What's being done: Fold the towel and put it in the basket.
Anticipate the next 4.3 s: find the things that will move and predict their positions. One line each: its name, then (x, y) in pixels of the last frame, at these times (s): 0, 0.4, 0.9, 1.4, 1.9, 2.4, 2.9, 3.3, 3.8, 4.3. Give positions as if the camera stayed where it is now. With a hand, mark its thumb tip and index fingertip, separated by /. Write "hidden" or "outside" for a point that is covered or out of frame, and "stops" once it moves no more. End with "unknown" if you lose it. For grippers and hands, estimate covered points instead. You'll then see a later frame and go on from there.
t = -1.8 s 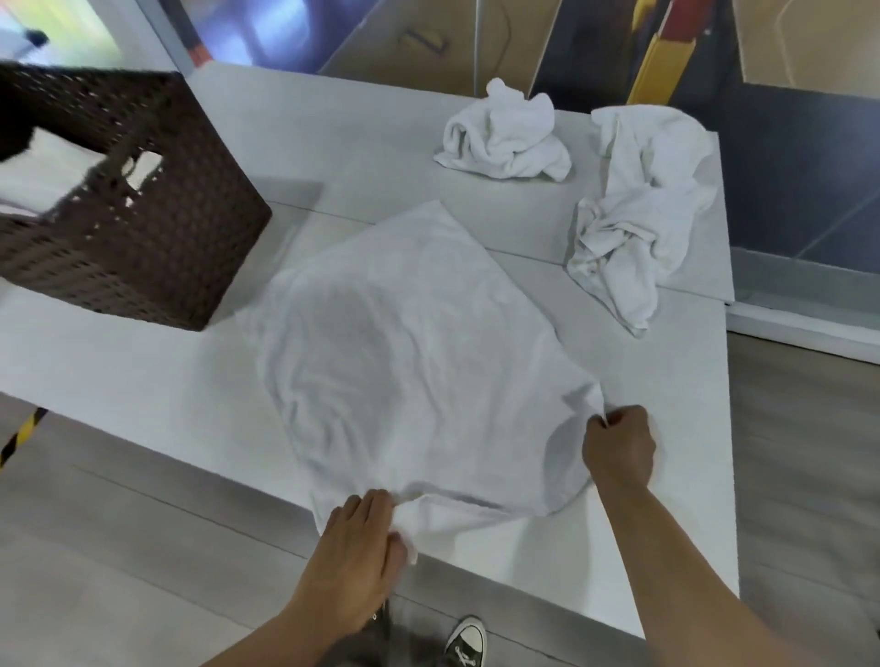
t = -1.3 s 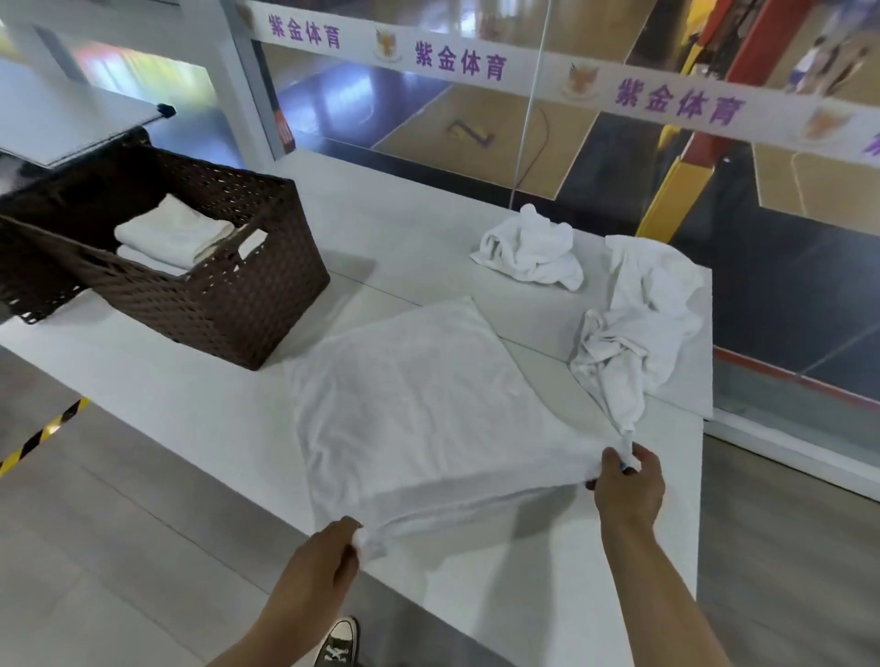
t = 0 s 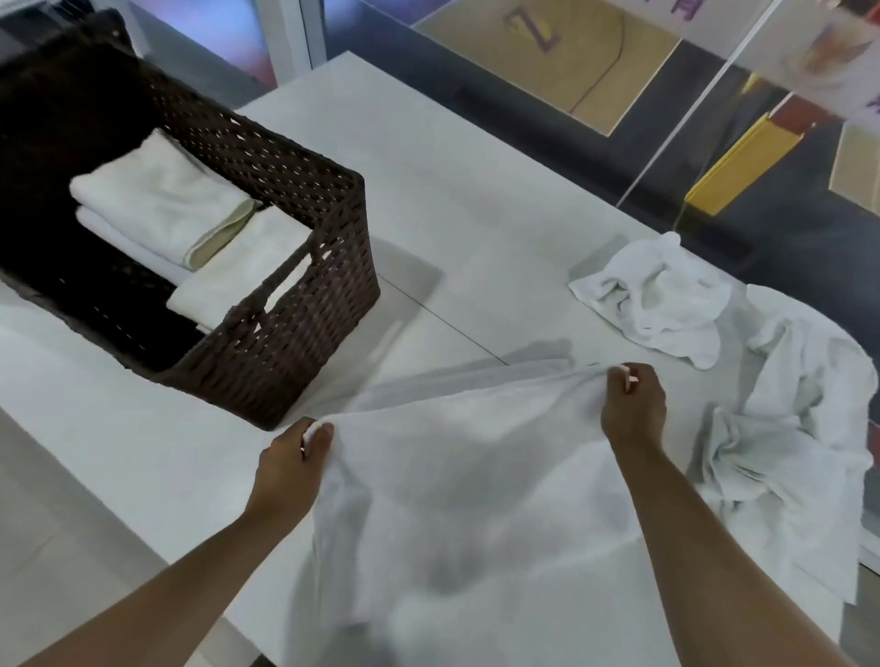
plain white towel: (474, 488) (465, 467) (459, 462) (469, 464) (450, 486) (441, 516) (418, 562) (408, 620) (435, 604) (445, 537)
left hand: (326, 423)/(324, 451) (329, 398)/(323, 414) (323, 412)/(319, 411) (323, 427)/(319, 415) (307, 461)/(303, 456) (284, 538)/(287, 521) (230, 650)/(278, 612) outside (317, 536)/(300, 561) (388, 422)/(361, 456)
right hand: (621, 369)/(616, 371) (579, 350)/(576, 354) (557, 338)/(560, 343) (510, 433)/(526, 406) (491, 537)/(510, 516) outside/(447, 645) outside outside outside (540, 587)/(529, 598)

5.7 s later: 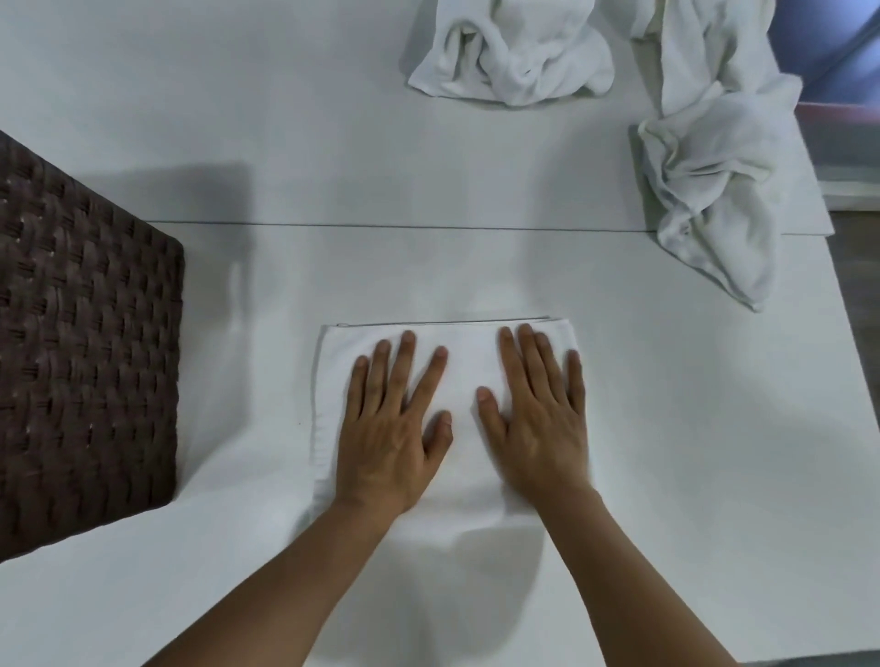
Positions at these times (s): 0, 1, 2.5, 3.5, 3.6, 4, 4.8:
plain white towel: (451, 419) (457, 463) (465, 491) (450, 469) (448, 467) (460, 522) outside
left hand: (439, 410)/(430, 350) (486, 610)/(493, 539) (421, 625)/(430, 558) (372, 437)/(340, 470) (374, 438)/(331, 451) (377, 476)/(367, 507) unknown
right hand: (491, 390)/(518, 333) (540, 456)/(580, 406) (560, 516)/(565, 457) (527, 458)/(544, 482) (523, 457)/(548, 465) (535, 479)/(543, 503) (474, 562)/(551, 486)

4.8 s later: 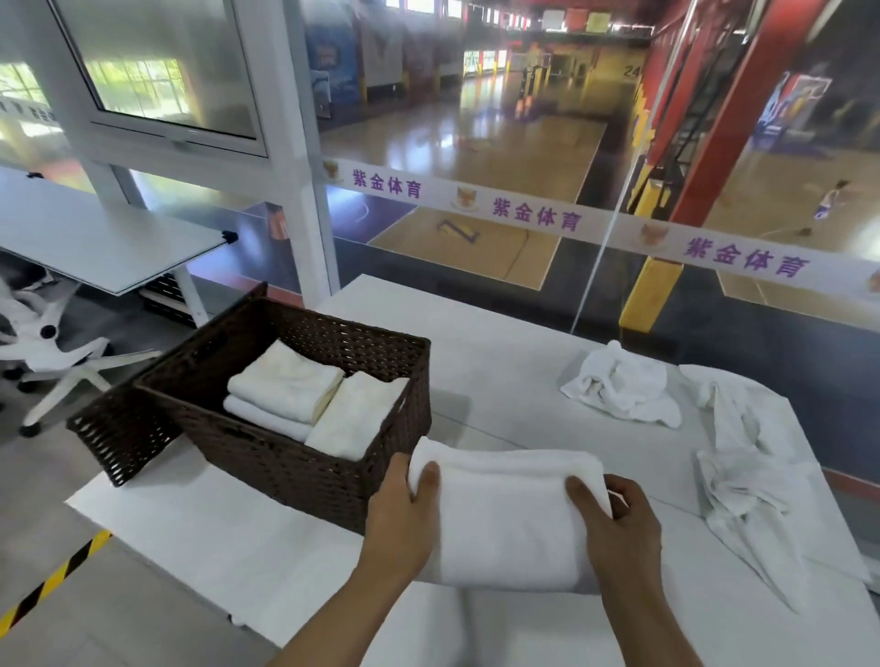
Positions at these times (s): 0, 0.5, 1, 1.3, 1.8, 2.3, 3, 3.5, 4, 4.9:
plain white towel: (509, 517) (421, 435) (332, 393) (313, 386) (302, 384) (300, 386) (292, 378) stops
left hand: (430, 464)/(427, 481) (329, 371)/(330, 387) (256, 356)/(265, 350) (246, 342)/(251, 325) (269, 361)/(278, 337) (277, 368)/(284, 353) (288, 378)/(298, 372) (374, 417)/(383, 411) (496, 493)/(503, 482) (589, 406)/(594, 396)
right hand: (574, 484)/(592, 481) (462, 388)/(480, 386) (365, 346)/(382, 349) (346, 358)/(357, 359) (330, 368)/(349, 366) (301, 378)/(316, 370) (317, 385)/(334, 366) (417, 438)/(438, 415) (558, 523)/(572, 493) (626, 421)/(630, 406)

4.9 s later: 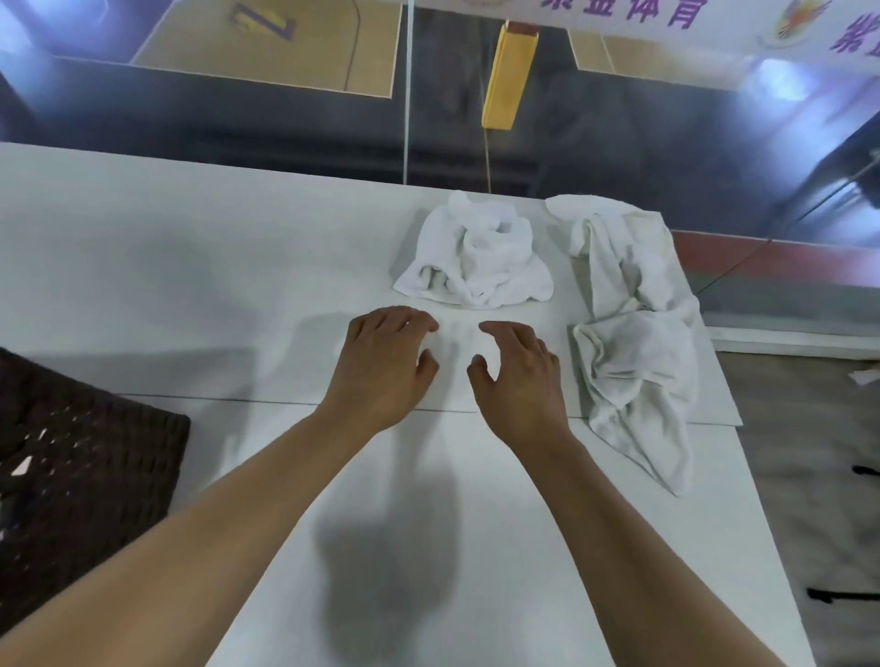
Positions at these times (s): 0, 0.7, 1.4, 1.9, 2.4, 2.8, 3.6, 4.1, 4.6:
white towel with embossed lettering: (476, 254) (481, 259) (457, 362) (416, 507) (420, 539) (460, 589) (449, 619) (459, 651) (506, 631)
left hand: (420, 350)/(427, 326) (430, 278)/(437, 262) (383, 415)/(390, 403) (346, 410)/(350, 398) (358, 584)/(284, 588) outside outside/(393, 649) outside (396, 629)/(379, 561)
right hand: (480, 357)/(484, 325) (474, 314)/(477, 306) (459, 432)/(462, 430) (472, 459)/(492, 462) (643, 596)/(628, 569) outside (536, 591)/(512, 526) (521, 654)/(518, 637) outside

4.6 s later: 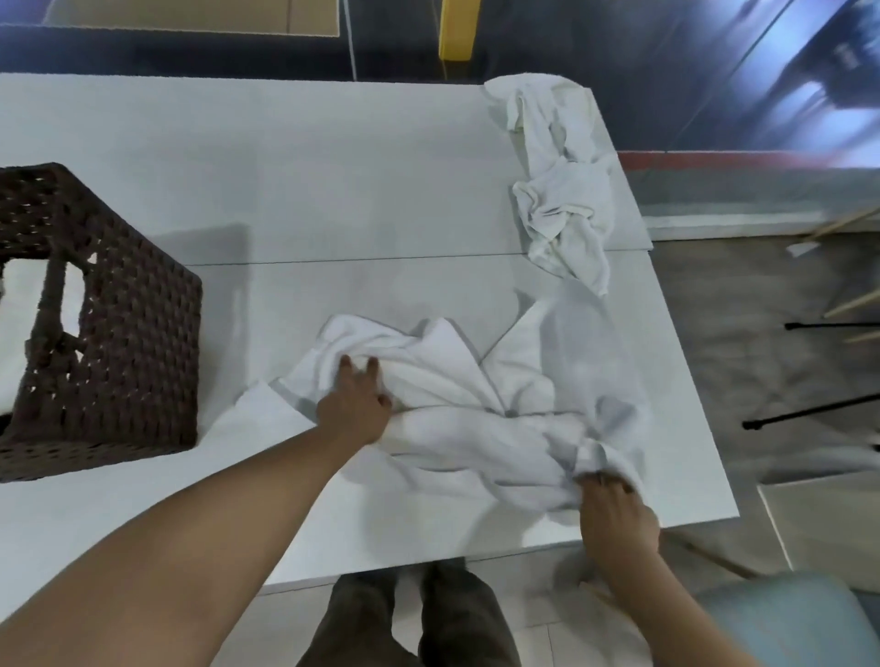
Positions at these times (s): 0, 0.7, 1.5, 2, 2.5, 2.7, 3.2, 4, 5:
white towel with embossed lettering: (474, 413) (471, 449) (501, 427) (477, 403) (459, 391) (451, 377) (417, 377) (481, 375) (522, 414)
left hand: (386, 393)/(369, 357) (331, 361)/(317, 339) (373, 407)/(354, 411) (296, 333)/(283, 321) (348, 361)/(323, 326) (345, 338)/(325, 304) (414, 415)/(409, 379) (657, 494)/(626, 452) (665, 571)/(654, 585)
right hand: (596, 508)/(589, 478) (549, 403)/(560, 384) (539, 377)/(553, 339) (502, 358)/(521, 326) (491, 340)/(518, 312) (484, 332)/(517, 305) (564, 401)/(573, 375) (654, 419)/(647, 405) (672, 379)/(669, 357)

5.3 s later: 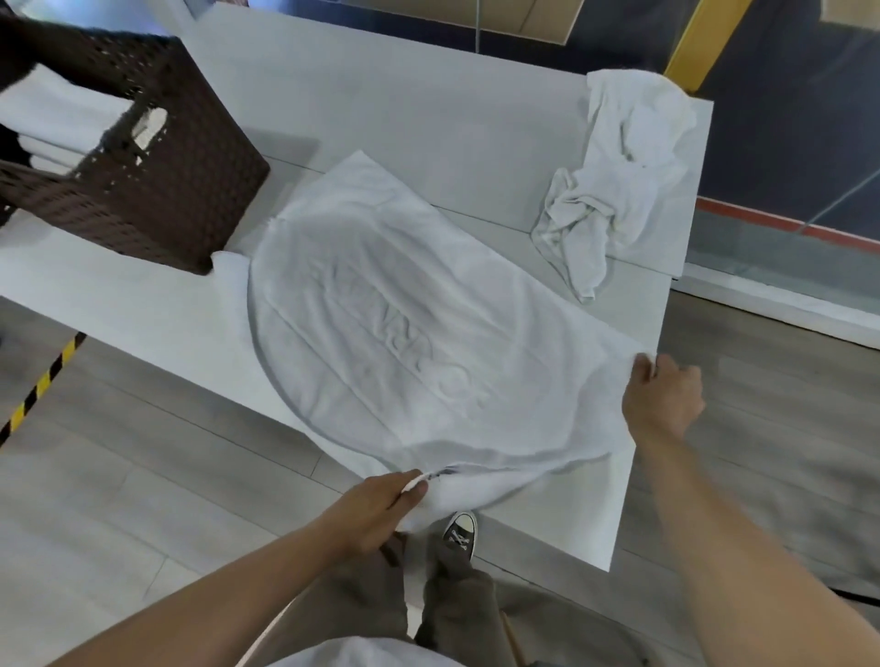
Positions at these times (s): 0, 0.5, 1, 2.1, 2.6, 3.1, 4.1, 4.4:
white towel with embossed lettering: (419, 344) (371, 313) (316, 280) (293, 253) (300, 264) (310, 269) (302, 277) (275, 284)
left hand: (427, 480)/(426, 497) (248, 355)/(283, 377) (237, 275)/(265, 290) (147, 265)/(171, 280) (152, 285)/(172, 303) (181, 294)/(171, 305) (180, 332)/(182, 327) (154, 342)/(155, 325)
right hand: (652, 360)/(648, 380) (559, 210)/(551, 234) (434, 165)/(429, 187) (382, 103)/(391, 111) (326, 118)/(333, 118) (333, 270)/(339, 246) (345, 399)/(385, 379) (350, 412)/(361, 386)

